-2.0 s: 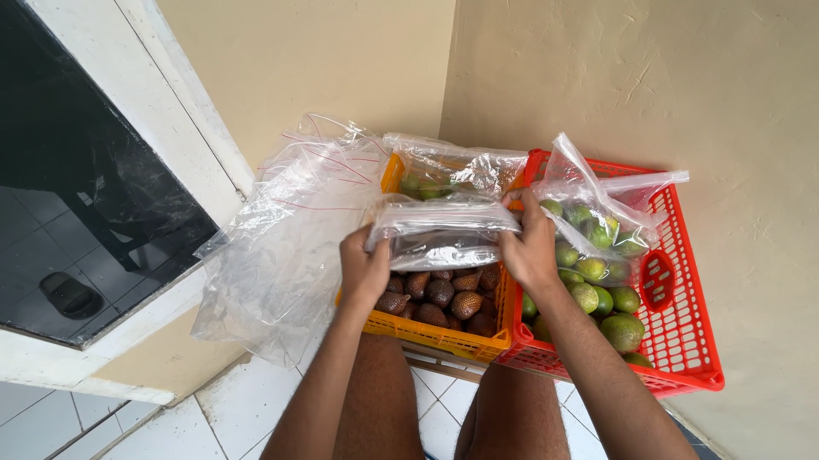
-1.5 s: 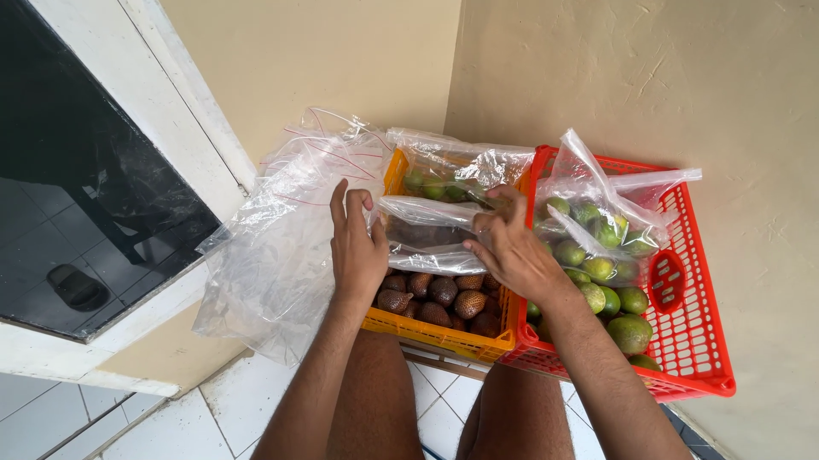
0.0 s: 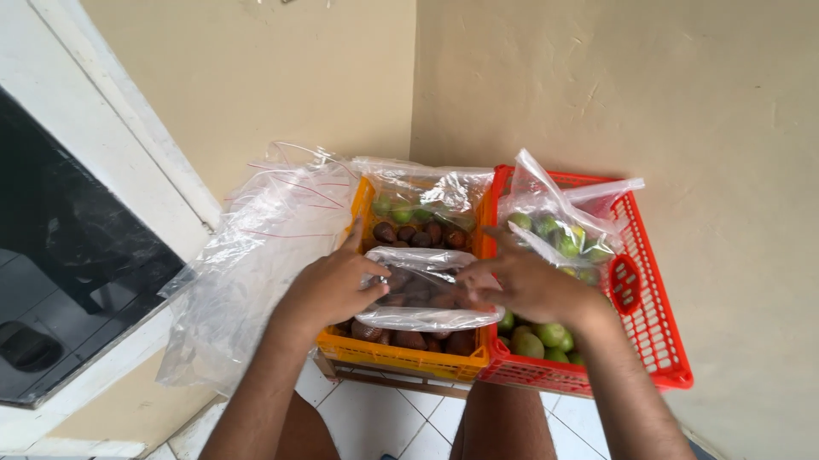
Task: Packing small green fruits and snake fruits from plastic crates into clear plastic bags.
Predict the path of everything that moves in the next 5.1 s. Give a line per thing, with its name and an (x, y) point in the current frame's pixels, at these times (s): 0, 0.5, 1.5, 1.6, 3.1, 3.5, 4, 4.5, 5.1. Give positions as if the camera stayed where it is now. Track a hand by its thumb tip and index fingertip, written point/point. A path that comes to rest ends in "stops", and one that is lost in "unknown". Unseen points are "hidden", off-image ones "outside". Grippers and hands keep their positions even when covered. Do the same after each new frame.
clear plastic bag with rolled rim: (425, 290) (422, 291) (421, 284) (422, 283) (419, 258) (419, 259) (417, 258) (411, 262) (412, 265)
pale yellow-green lime: (551, 298) (551, 298) hidden hidden (378, 274) (373, 266) stops
left hand: (381, 290)/(387, 280) (366, 284)/(378, 263) (367, 282)/(377, 260) (367, 281)/(377, 259) (354, 279)/(366, 241) (359, 275)/(366, 235) (362, 267)/(367, 239) (356, 268)/(364, 251) (355, 269)/(364, 254)
right hand: (466, 297)/(462, 288) (578, 273)/(573, 265) (555, 311)/(555, 285) (556, 313)/(562, 285) (385, 289)/(374, 267) (381, 280)/(366, 254) (382, 278)/(373, 249) (393, 266)/(379, 253) (525, 242)/(517, 221)

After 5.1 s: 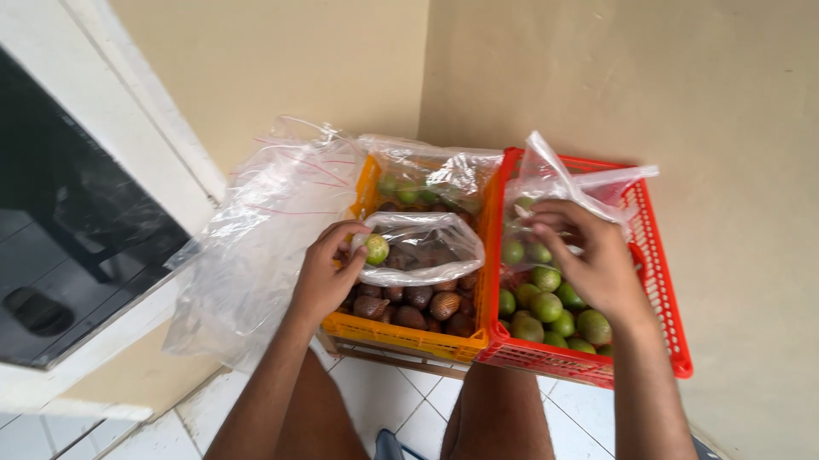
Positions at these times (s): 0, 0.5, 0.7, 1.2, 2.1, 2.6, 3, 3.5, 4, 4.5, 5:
green lime: (546, 307) (546, 307) (546, 307) (570, 249) (386, 266) stops
right hand: (537, 231)/(530, 208) (588, 299)/(588, 276) (555, 326)/(546, 289) (565, 252)/(563, 225) (403, 282)/(383, 261) (399, 283)/(386, 264) (397, 282)/(398, 271) (405, 251)/(395, 245) (402, 257)/(376, 236) (403, 257)/(381, 241) (433, 241)/(407, 231)

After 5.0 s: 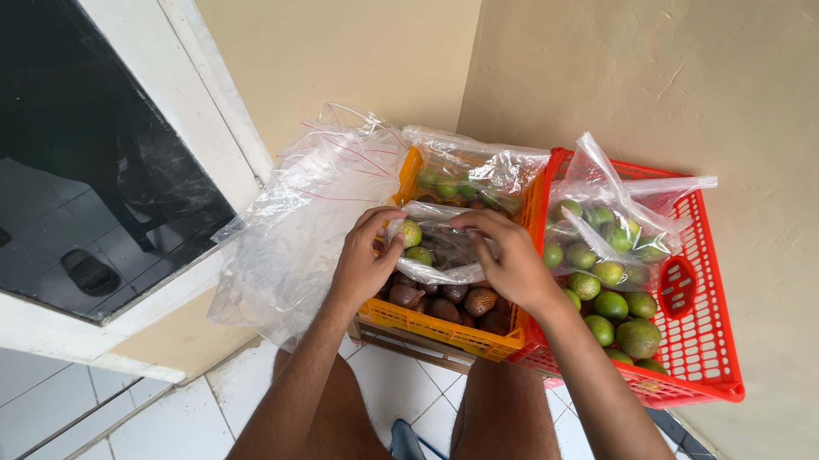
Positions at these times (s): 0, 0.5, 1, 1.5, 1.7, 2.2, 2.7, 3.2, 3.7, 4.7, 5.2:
green lime: (599, 330) (599, 330) (599, 330) (599, 330) (598, 323) (583, 294) (523, 238) (428, 228) (431, 229) (426, 226) (424, 222)
right hand: (476, 238)/(451, 225) (652, 305)/(636, 292) (622, 344)/(633, 320) (628, 332)/(633, 305) (603, 318)/(606, 297) (586, 325)/(583, 272) (530, 240)/(511, 209) (434, 244)/(409, 216) (440, 251)/(426, 214) (437, 245)/(429, 217) (441, 243)/(427, 208)

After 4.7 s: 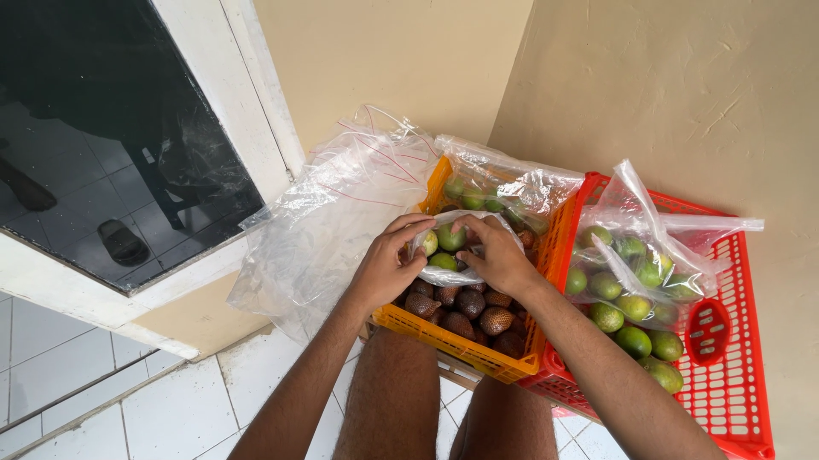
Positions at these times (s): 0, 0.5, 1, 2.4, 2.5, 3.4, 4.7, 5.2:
right hand: (460, 257)/(455, 229) (464, 256)/(454, 219) (481, 246)/(465, 225) (679, 409)/(675, 384) (668, 408)/(672, 383) (465, 273)/(465, 239) (456, 279)/(456, 249) (460, 282)/(452, 254)

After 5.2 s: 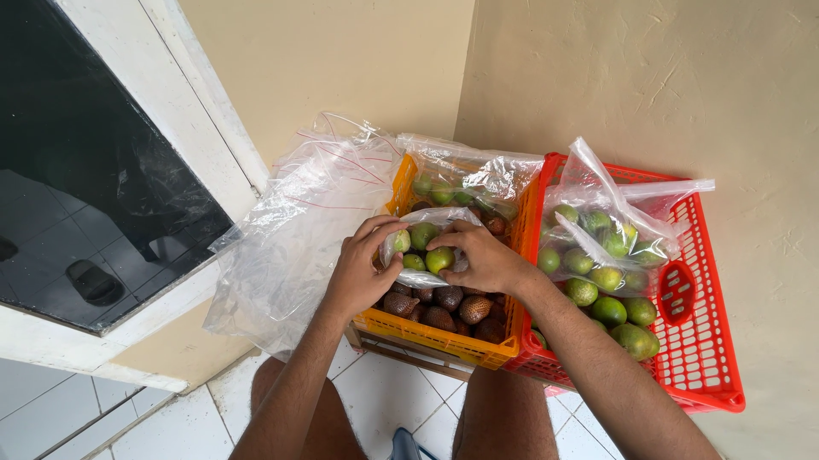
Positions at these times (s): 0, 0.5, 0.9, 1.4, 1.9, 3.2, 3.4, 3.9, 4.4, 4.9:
dark green lime: (601, 328) (601, 328) (601, 328) (601, 328) (601, 328) (601, 328) (601, 328) (618, 300) (641, 263) (456, 215)
right hand: (443, 276)/(432, 249) (450, 252)/(445, 225) (568, 268)/(562, 255) (637, 326)/(638, 301) (624, 350)/(632, 340) (617, 369)/(574, 320) (618, 366)/(573, 319) (557, 352)/(575, 328) (676, 288)/(624, 232) (445, 234)/(444, 191)

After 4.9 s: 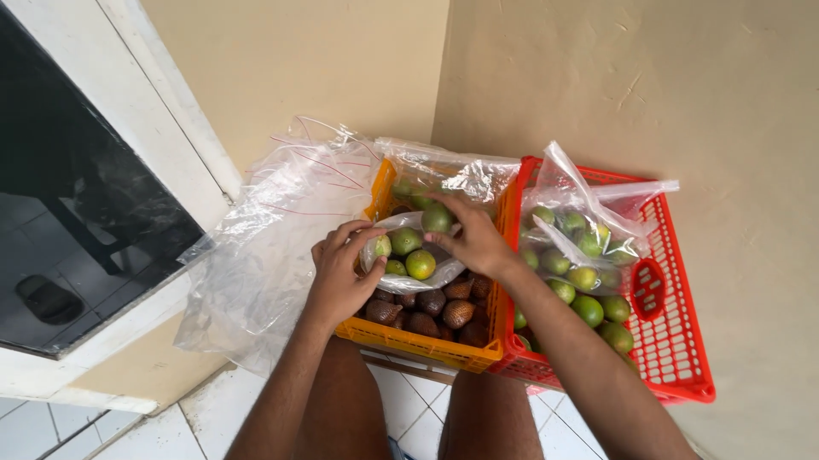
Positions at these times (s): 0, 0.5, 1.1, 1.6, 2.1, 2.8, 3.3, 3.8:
clear plastic bag with rolled rim: (412, 253) (411, 252) (412, 253) (416, 251) (413, 244) (424, 253) (416, 242) (429, 234)
green lime: (406, 241) (406, 241) (406, 241) (406, 241) (406, 240) (408, 241) (411, 245) (420, 232)
dark green lime: (436, 218) (436, 227) (437, 242) (437, 242) (436, 239) (440, 247) (446, 253) (454, 248)
left hand: (384, 263)/(387, 234) (382, 259)/(385, 233) (380, 259)/(385, 233) (378, 254)/(373, 221) (362, 242)/(349, 219) (361, 236)/(352, 236) (339, 228)/(335, 230) (367, 211)/(367, 212)
right hand: (426, 238)/(424, 195) (435, 243)/(422, 215) (446, 233)/(440, 209) (456, 235)/(455, 220) (459, 215)/(454, 204) (471, 230)/(464, 222) (479, 221)/(473, 199) (487, 218)/(477, 201)

